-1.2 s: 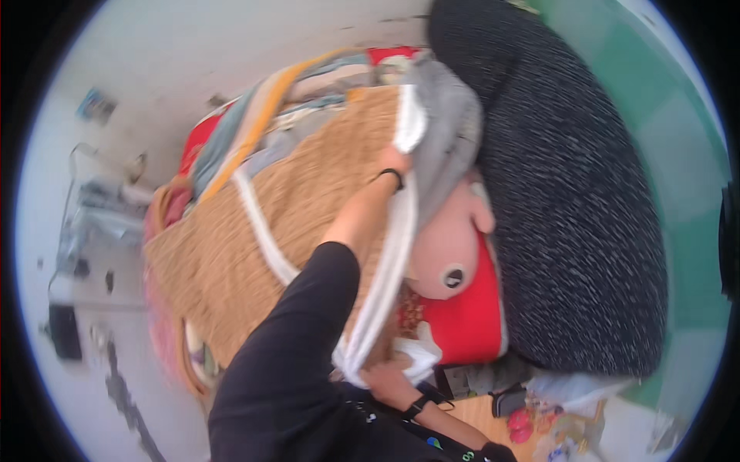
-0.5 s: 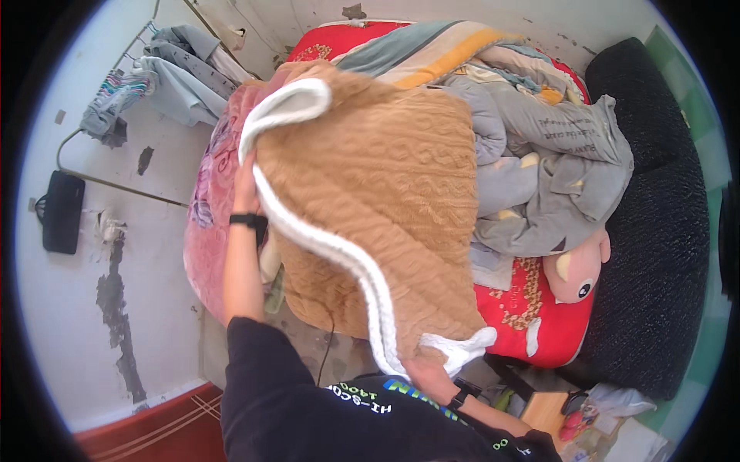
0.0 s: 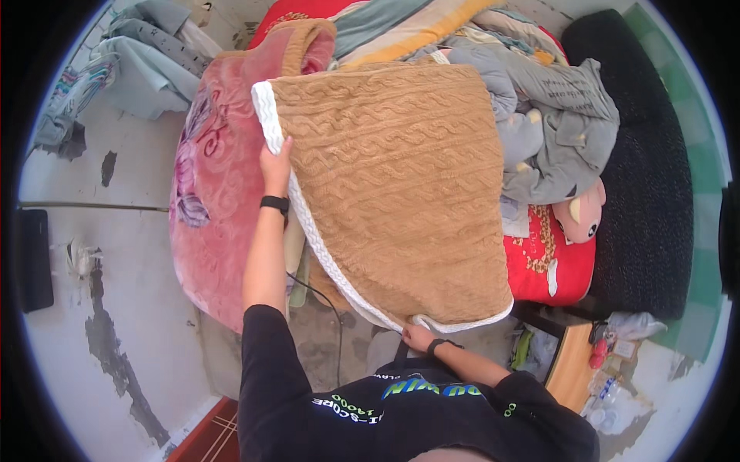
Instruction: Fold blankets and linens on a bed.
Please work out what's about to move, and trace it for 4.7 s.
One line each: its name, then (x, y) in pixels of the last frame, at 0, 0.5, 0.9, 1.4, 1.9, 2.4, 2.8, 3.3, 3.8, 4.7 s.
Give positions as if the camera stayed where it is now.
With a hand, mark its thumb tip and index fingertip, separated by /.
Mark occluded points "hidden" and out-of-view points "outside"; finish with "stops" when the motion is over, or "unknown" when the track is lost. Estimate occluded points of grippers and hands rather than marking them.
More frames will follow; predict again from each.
tan cable-knit blanket with white trim: (393, 191) (408, 187) (456, 206) (403, 219) (376, 227) (365, 214) (375, 208) (390, 195) (372, 199) (322, 398)
left hand: (290, 140)/(281, 135) (317, 141)/(307, 128) (371, 311)/(370, 298) (281, 334)/(254, 326) (271, 293)/(261, 302) (246, 278)/(232, 283) (327, 132)/(308, 119) (387, 104)/(384, 99) (318, 160)/(296, 147) (143, 308)/(128, 302)
right hand: (406, 336)/(407, 334) (477, 253)/(477, 252) (484, 119)/(497, 102) (455, 126)/(449, 89) (400, 128)/(380, 117) (393, 82)/(386, 80) (410, 88)/(399, 86) (409, 84)/(398, 79) (394, 96)/(390, 84) (698, 316)/(713, 307)

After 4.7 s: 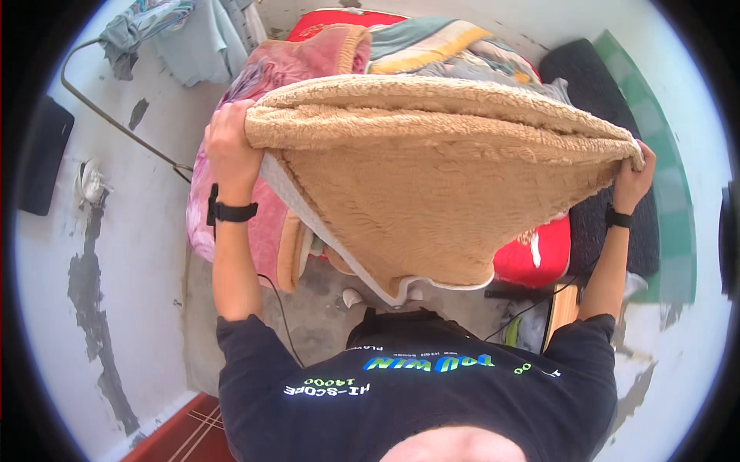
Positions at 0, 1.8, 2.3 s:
tan cable-knit blanket with white trim: (428, 173) (138, 200) (208, 134)
right hand: (633, 151)/(641, 144) outside (329, 78)/(323, 62)

